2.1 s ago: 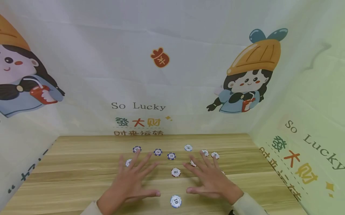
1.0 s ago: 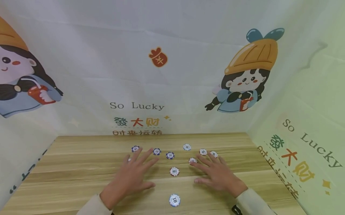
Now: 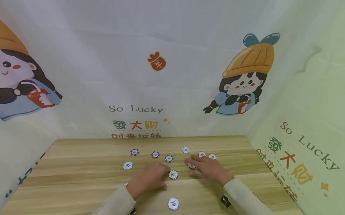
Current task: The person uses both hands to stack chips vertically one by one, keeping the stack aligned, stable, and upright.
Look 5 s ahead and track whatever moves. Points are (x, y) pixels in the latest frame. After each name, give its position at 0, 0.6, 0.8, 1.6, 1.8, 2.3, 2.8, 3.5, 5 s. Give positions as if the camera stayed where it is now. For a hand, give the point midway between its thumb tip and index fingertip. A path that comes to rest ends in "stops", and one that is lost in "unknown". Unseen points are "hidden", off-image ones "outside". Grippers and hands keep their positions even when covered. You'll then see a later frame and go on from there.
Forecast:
red and white 100 poker chip: (174, 174) (174, 174) (174, 174) (173, 177) (173, 177) (172, 180) (170, 182) stops
red and white 100 poker chip: (191, 165) (191, 165) (192, 165) (191, 165) (191, 165) (191, 166) (192, 169) (193, 171) (179, 178)
right hand: (183, 161) (181, 162) (182, 163) (183, 163) (183, 163) (183, 163) (184, 166) (186, 168) (171, 175)

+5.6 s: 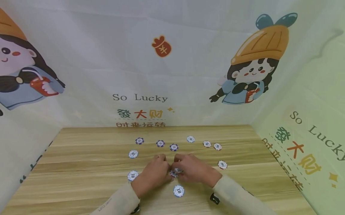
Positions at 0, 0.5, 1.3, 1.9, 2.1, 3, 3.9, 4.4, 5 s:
right hand: (171, 167) (169, 169) (167, 169) (167, 169) (168, 168) (191, 164) (210, 162) stops

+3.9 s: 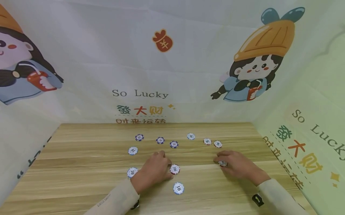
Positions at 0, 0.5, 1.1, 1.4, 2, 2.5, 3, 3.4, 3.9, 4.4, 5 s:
red and white 100 poker chip: (223, 163) (223, 164) (222, 162) (221, 162) (213, 162) (205, 162) (199, 164) (194, 165) (187, 167) (181, 167) (177, 168)
right hand: (210, 160) (210, 160) (211, 159) (211, 159) (204, 160) (197, 160) (193, 161) (187, 162) (180, 163) (174, 164) (170, 165)

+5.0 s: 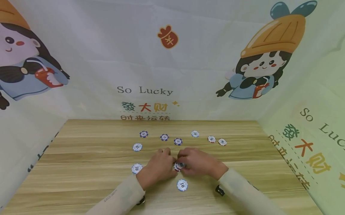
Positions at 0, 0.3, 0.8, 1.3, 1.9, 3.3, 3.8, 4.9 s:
right hand: (174, 162) (174, 162) (173, 161) (173, 162) (173, 162) (204, 140) (209, 137) (211, 140)

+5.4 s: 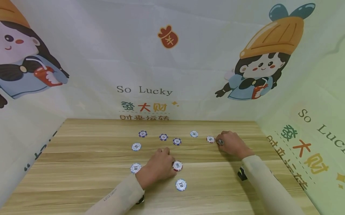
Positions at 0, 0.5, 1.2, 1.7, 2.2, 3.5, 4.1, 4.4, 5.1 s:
red and white 100 poker chip: (220, 142) (221, 143) (213, 145) (208, 150) (202, 154) (185, 162) (181, 165) stops
right hand: (210, 141) (210, 143) (205, 144) (200, 149) (195, 152) (177, 159) (173, 162) stops

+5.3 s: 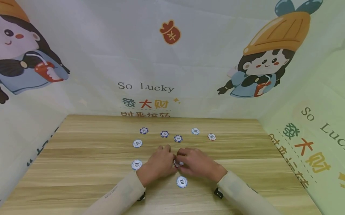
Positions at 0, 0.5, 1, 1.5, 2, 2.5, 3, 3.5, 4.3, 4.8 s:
right hand: (173, 161) (173, 161) (174, 159) (179, 153) (187, 149) (197, 141) (202, 138) (201, 137) (202, 138) (203, 140)

